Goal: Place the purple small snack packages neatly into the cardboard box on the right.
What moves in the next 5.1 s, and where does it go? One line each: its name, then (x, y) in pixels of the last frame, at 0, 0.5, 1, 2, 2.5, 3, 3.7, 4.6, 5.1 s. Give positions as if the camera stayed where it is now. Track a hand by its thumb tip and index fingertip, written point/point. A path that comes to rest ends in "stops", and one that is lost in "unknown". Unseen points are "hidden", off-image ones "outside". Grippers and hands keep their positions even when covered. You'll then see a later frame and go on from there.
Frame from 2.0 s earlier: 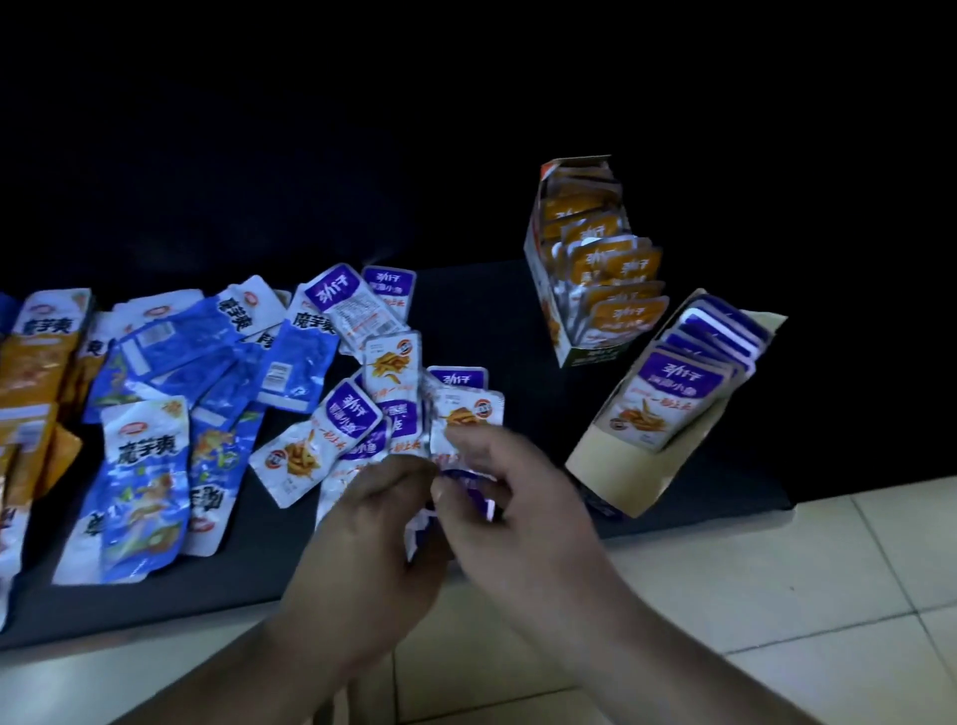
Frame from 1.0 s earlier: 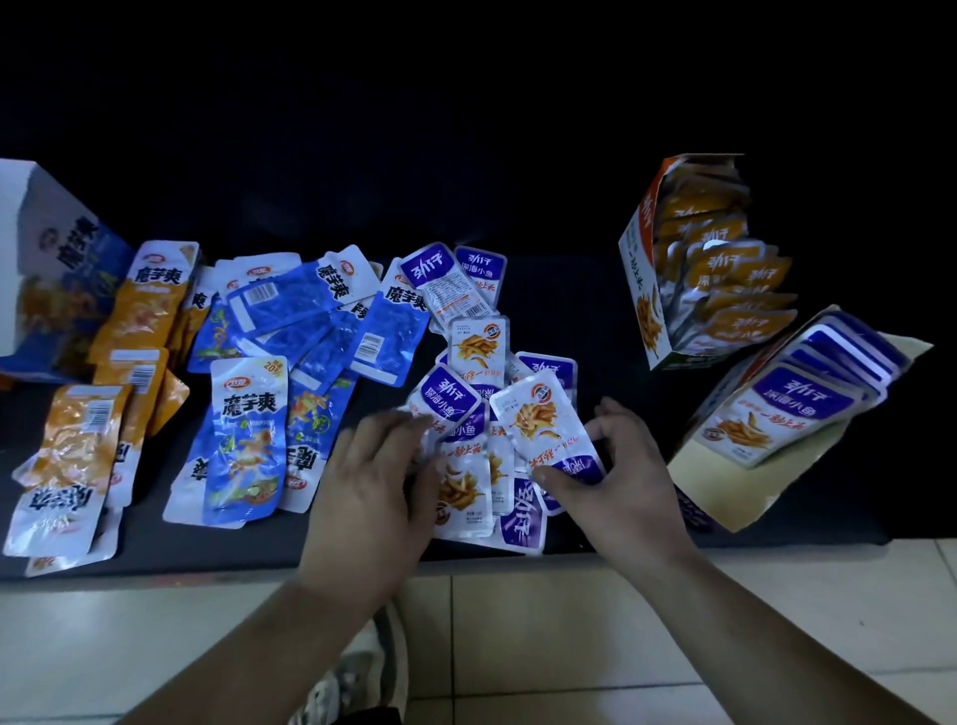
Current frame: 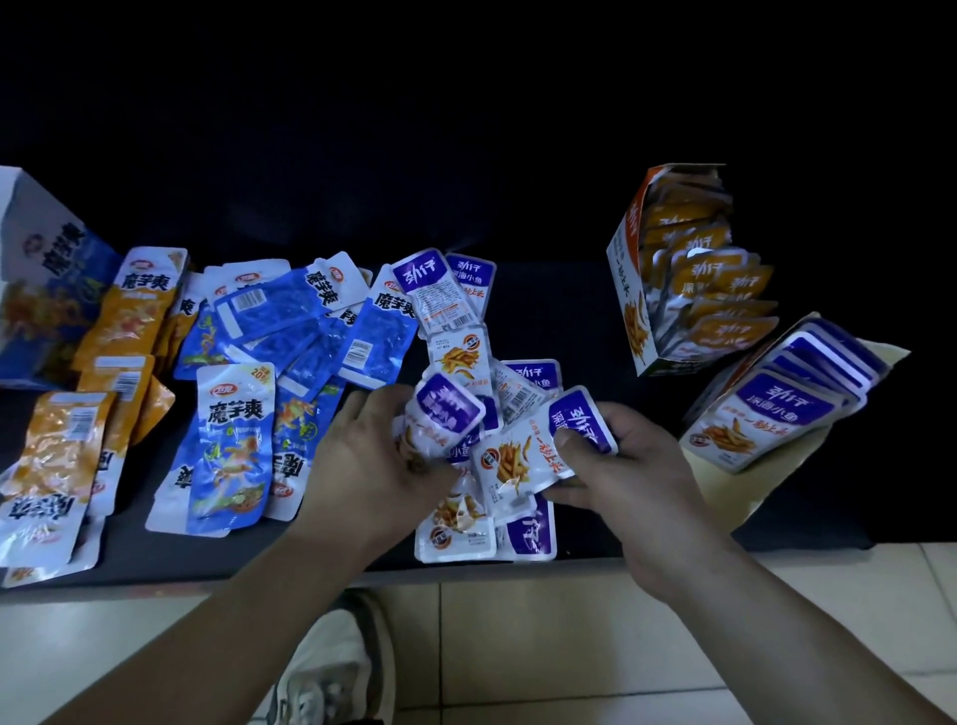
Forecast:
purple snack packet: (438, 422) (492, 443) (560, 471) hidden hidden hidden hidden hidden hidden
purple snack packet: (456, 511) (455, 492) (454, 479) (552, 483) (554, 504) (536, 504) (511, 543) hidden hidden
purple snack packet: (461, 362) (461, 362) (461, 362) (461, 362) (461, 362) (453, 420) (534, 497) (532, 447) (517, 484)
left hand: (452, 467)/(417, 390) (544, 499)/(517, 409) (488, 516)/(428, 455) (559, 531)/(545, 457) (494, 426)/(480, 384) (467, 462)/(428, 418) (474, 463)/(545, 386) (558, 517)/(487, 413) (495, 552)/(459, 458)
right hand: (561, 434)/(550, 420) (559, 448)/(582, 381) (574, 469)/(577, 383) (569, 488)/(562, 420) (558, 480)/(569, 421) (553, 477)/(562, 419) (549, 476)/(549, 421) (537, 467)/(565, 373) (528, 473)/(540, 408)

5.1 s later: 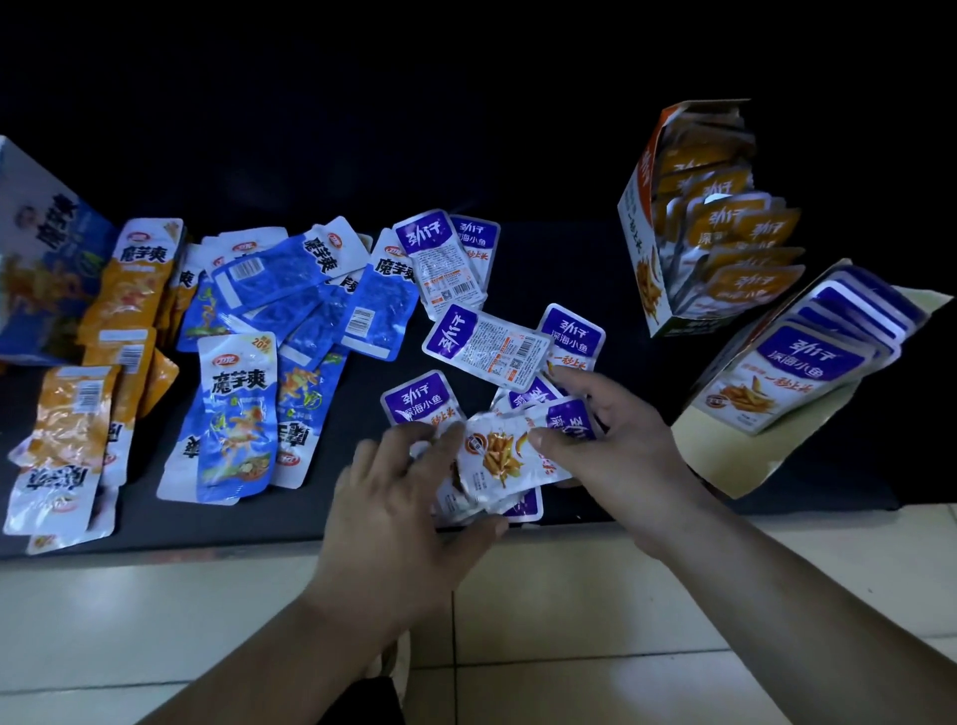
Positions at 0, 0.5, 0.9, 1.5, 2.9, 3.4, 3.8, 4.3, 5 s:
purple snack packet: (523, 448) (527, 446) (547, 447) (600, 448) (835, 484) (821, 462) (823, 469) (898, 374) (778, 400)
left hand: (502, 516)/(464, 423) (535, 505)/(478, 398) (560, 521)/(503, 397) (602, 507)/(579, 391) (751, 551)/(734, 425) (761, 527)/(729, 415) (740, 530)/(782, 412) (761, 430)/(750, 332) (695, 470)/(719, 363)
right hand: (535, 438)/(546, 371) (526, 462)/(546, 388) (538, 456)/(554, 364) (571, 450)/(592, 342) (749, 463)/(811, 378) (755, 479)/(798, 400) (803, 451)/(819, 393) (845, 379)/(882, 321) (763, 419)/(795, 313)

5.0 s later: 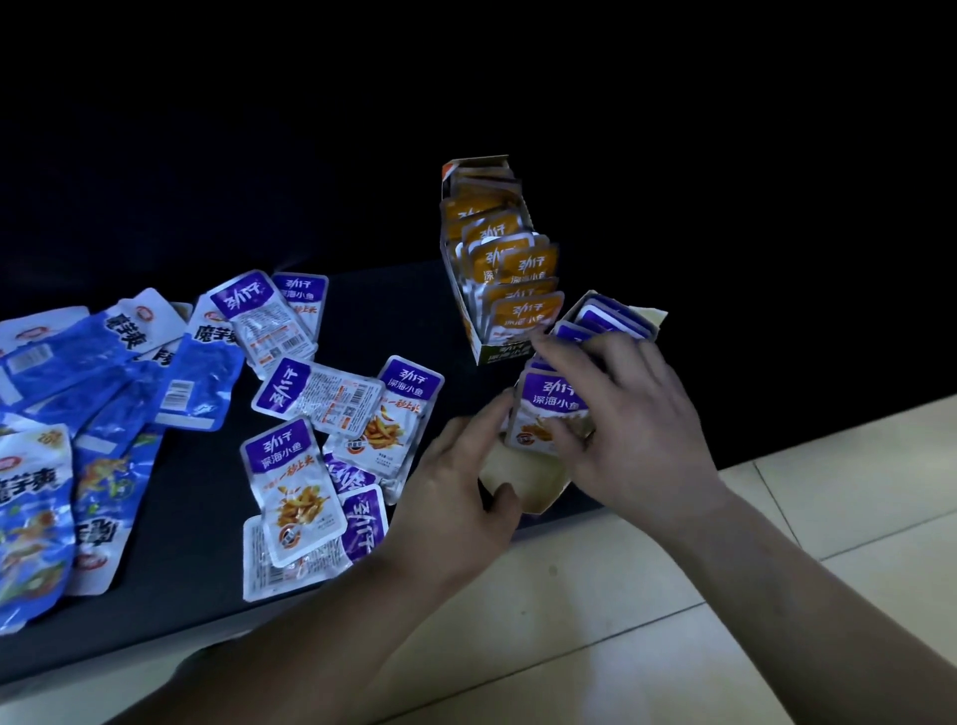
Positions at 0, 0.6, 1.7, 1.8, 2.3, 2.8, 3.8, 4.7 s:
cardboard box of purple packets: (565, 411) (565, 411) (579, 404) (579, 404) (578, 397) (585, 394) stops
purple snack packet: (293, 490) (293, 490) (293, 490) (293, 490) (293, 490) (293, 490) (293, 490) (252, 471)
left hand: (508, 485)/(506, 386) (515, 500)/(492, 417) (521, 456)/(538, 391) (511, 454)/(517, 402) (533, 488)/(533, 416) (421, 492)/(428, 449) (320, 550)/(287, 473) (256, 485)/(224, 506)
right hand: (556, 428)/(554, 333) (544, 419)/(578, 334) (564, 420)/(626, 351) (564, 420)/(621, 352) (575, 406)/(639, 337) (509, 468)/(502, 436) (331, 439)/(370, 364) (378, 455)/(384, 391)

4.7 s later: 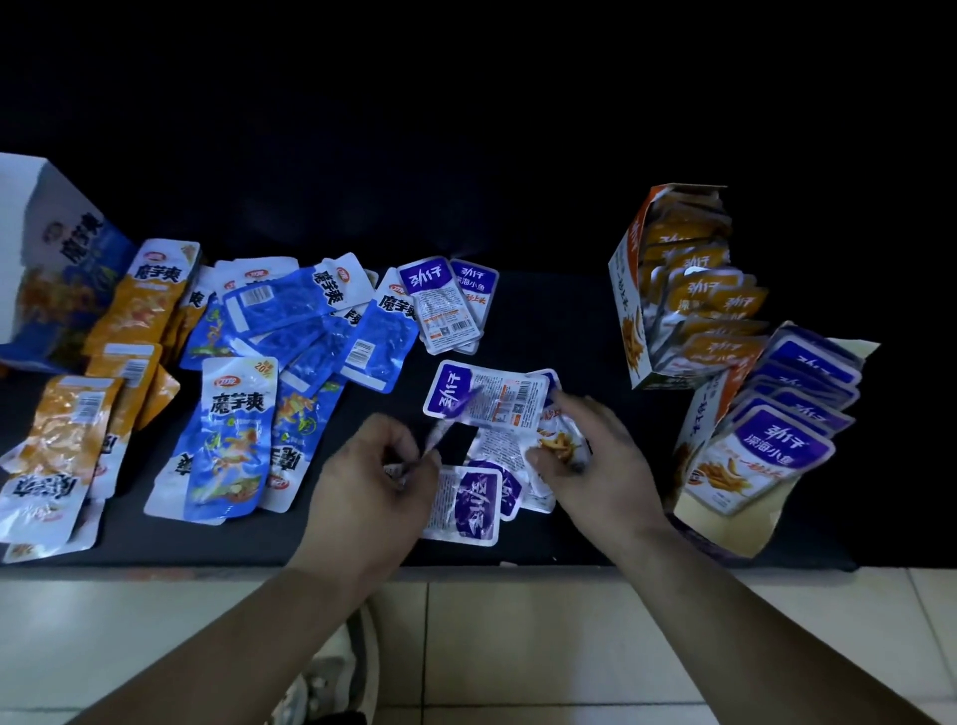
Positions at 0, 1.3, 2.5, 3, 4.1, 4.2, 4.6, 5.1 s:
purple snack packet: (434, 441) (540, 461) (540, 492) hidden hidden hidden hidden hidden
purple snack packet: (452, 505) (452, 505) (496, 461) (529, 464) (592, 464) (588, 479) hidden hidden
purple snack packet: (486, 396) (486, 396) (486, 396) (486, 396) (490, 414) (502, 414) (536, 504) (559, 500)
left hand: (430, 455)/(407, 467) (518, 484)/(501, 407) (507, 503)/(467, 494) (521, 492)/(528, 437) (432, 399)/(450, 371) (435, 393)/(459, 352) (515, 437)/(540, 366) (540, 500)/(530, 427)
right hand: (533, 454)/(548, 394) (567, 453)/(583, 383) (557, 467)/(560, 410) (577, 447)/(577, 385) (591, 449)/(622, 378) (592, 452)/(622, 383) (562, 451)/(549, 401) (561, 465)/(615, 396)

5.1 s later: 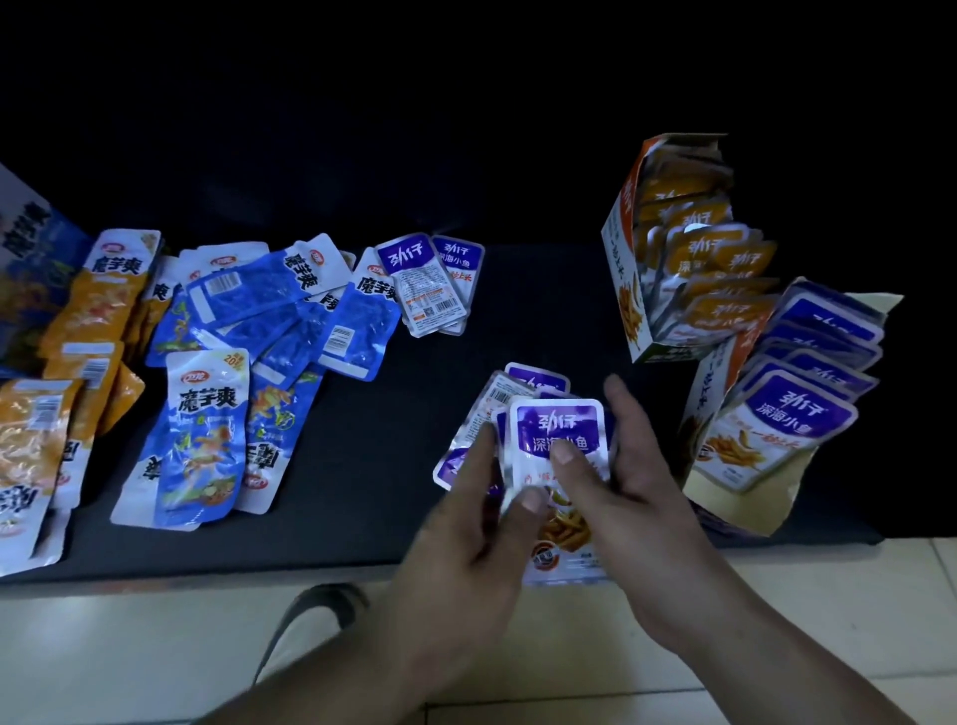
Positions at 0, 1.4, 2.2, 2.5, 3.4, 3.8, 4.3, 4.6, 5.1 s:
purple snack packet: (556, 486) (614, 481) hidden hidden hidden hidden hidden hidden hidden
purple snack packet: (476, 433) (502, 434) (607, 482) (771, 447) (790, 464) (758, 467) stops
purple snack packet: (535, 383) (535, 383) (535, 383) (535, 383) (535, 383) (535, 383) (546, 428) (523, 385) (548, 319)
purple snack packet: (420, 283) (420, 283) (420, 283) (420, 283) (420, 283) (420, 283) (420, 283) (420, 283) (436, 267)
purple snack packet: (461, 272) (461, 272) (461, 272) (461, 272) (461, 272) (461, 272) (461, 272) (461, 272) (480, 269)
left hand: (534, 486)/(520, 407) (482, 444)/(492, 446) (586, 506)/(574, 391) (710, 474)/(717, 336) (717, 497)/(756, 413) (594, 470)/(572, 407) (519, 436)/(512, 412) (457, 354)/(488, 378) (484, 341)/(480, 273)
right hand: (556, 447)/(613, 369) (604, 427)/(610, 415) (613, 449)/(663, 356) (771, 441)/(897, 316) (773, 458)/(826, 337) (762, 462)/(863, 352) (574, 475)/(577, 395) (533, 396)/(520, 377) (546, 300)/(536, 293)

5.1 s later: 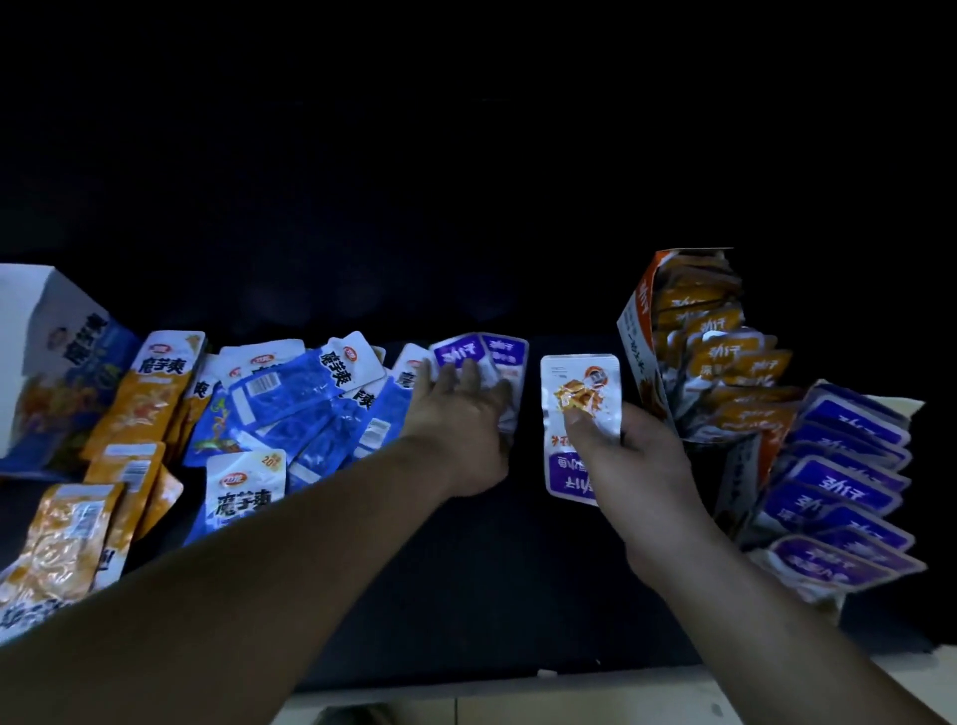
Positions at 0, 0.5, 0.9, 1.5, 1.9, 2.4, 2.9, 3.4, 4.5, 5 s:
purple snack packet: (582, 428) (581, 459) (581, 512) (582, 561) (582, 567) (583, 527) (566, 575) hidden hidden hidden
purple snack packet: (464, 362) (520, 467) (522, 516) (495, 566) (548, 553) (550, 588) (559, 566) (540, 547) (652, 591) hidden
purple snack packet: (508, 369) (532, 400) (557, 506) (557, 506) (557, 506) (557, 506) (557, 506) (557, 506) (572, 563) (695, 595)
left hand: (512, 436)/(506, 368) (502, 492)/(507, 441) (514, 531)/(515, 479) (486, 562)/(475, 553) (466, 556)/(511, 521) (518, 584)/(501, 512) (532, 534)/(530, 482) (501, 555)/(510, 531) (503, 512)/(491, 461) (611, 571)/(626, 504)
right hand: (578, 407)/(568, 400) (582, 442)/(565, 434) (583, 496)/(566, 489) (593, 558)/(611, 494) (610, 537)/(597, 523) (583, 579)/(592, 516) (599, 564)/(560, 498) (588, 526)/(631, 461) (672, 569)/(692, 480) (685, 537)/(722, 454)

